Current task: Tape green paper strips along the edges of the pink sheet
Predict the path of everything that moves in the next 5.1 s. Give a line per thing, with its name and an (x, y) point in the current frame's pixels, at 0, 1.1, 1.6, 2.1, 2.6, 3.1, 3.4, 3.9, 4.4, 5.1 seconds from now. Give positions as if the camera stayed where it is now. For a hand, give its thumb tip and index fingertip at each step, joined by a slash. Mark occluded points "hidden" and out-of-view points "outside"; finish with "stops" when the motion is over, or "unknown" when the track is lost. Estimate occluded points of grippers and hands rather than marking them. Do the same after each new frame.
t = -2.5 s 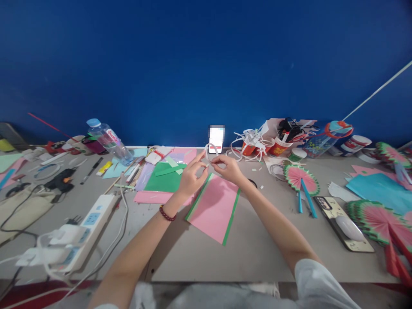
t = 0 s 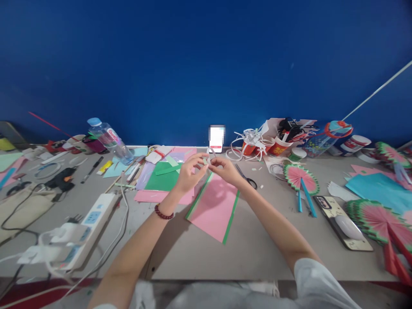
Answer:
white double-sided tape roll: (209, 158) (209, 164) (211, 169) (214, 169) (220, 174) (215, 182) (214, 182) (217, 180) stops
left hand: (207, 166)/(206, 169) (210, 168)/(210, 170) (206, 162)/(204, 165) (200, 159)/(198, 160) (199, 160)/(195, 158) (203, 161)/(200, 161) (202, 160)/(201, 161) (204, 165)/(207, 166) stops
right hand: (208, 166)/(211, 169) (209, 163)/(211, 161) (208, 166)/(211, 167) (216, 158)/(219, 160) (215, 161)/(217, 162) (208, 169)/(209, 170) (206, 169)/(208, 171) (208, 165)/(210, 168) stops

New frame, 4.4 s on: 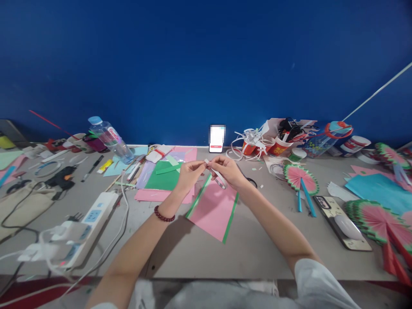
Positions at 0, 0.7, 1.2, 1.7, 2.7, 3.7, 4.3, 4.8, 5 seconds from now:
left hand: (208, 165)/(210, 167) (207, 165)/(209, 165) (206, 164)/(208, 164) (206, 162)/(206, 163) (198, 157)/(196, 157) (200, 157)/(198, 158) (207, 165)/(210, 166) stops
right hand: (209, 163)/(212, 167) (210, 163)/(213, 166) (210, 163)/(212, 166) (214, 159)/(216, 163) (213, 165)/(216, 159) (210, 167)/(215, 170) stops

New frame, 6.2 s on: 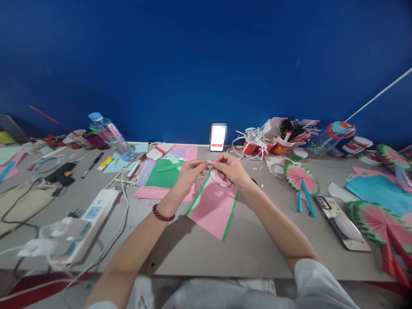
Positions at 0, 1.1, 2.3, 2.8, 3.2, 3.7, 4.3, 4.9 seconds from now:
short light green paper strip: (210, 162) (213, 164) (215, 163) (211, 157) (208, 157) (206, 159) (209, 161) (205, 154)
left hand: (209, 163)/(210, 165) (212, 165)/(214, 166) (214, 168)/(219, 168) (211, 164)/(215, 166) (207, 159)/(209, 163) (206, 159)/(208, 163) stops

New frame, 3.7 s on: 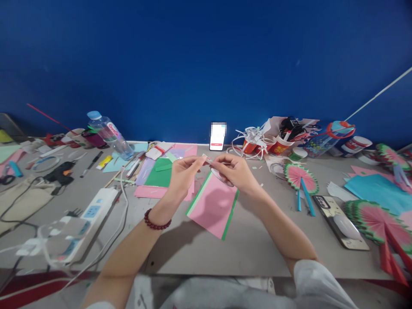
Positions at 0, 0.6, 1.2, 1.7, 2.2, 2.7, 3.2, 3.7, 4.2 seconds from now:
white double-sided tape roll: (220, 175) (221, 174) (219, 180) (221, 180) (223, 176) (217, 155) (216, 158) (210, 173) (212, 173)
short light green paper strip: (206, 158) (208, 160) (204, 153) (206, 158) (210, 156) (206, 164) (217, 152) (205, 156) (205, 157)
left hand: (206, 158)/(207, 162) (206, 158)/(208, 162) (206, 159)/(206, 160) (205, 156)/(205, 160) (204, 157)/(206, 161) (210, 165)/(212, 162) (212, 170)/(214, 168) (205, 158)/(205, 159) (205, 157)/(206, 159)

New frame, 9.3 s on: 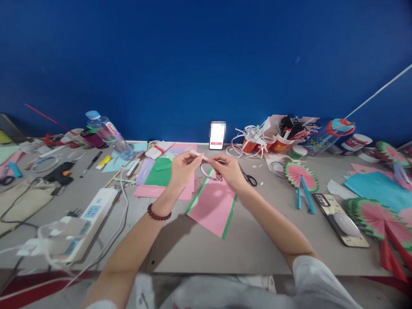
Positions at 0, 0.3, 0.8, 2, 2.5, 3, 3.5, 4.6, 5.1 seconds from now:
short light green paper strip: (199, 154) (200, 155) (207, 153) (206, 155) (208, 156) (206, 156) (208, 151) stops

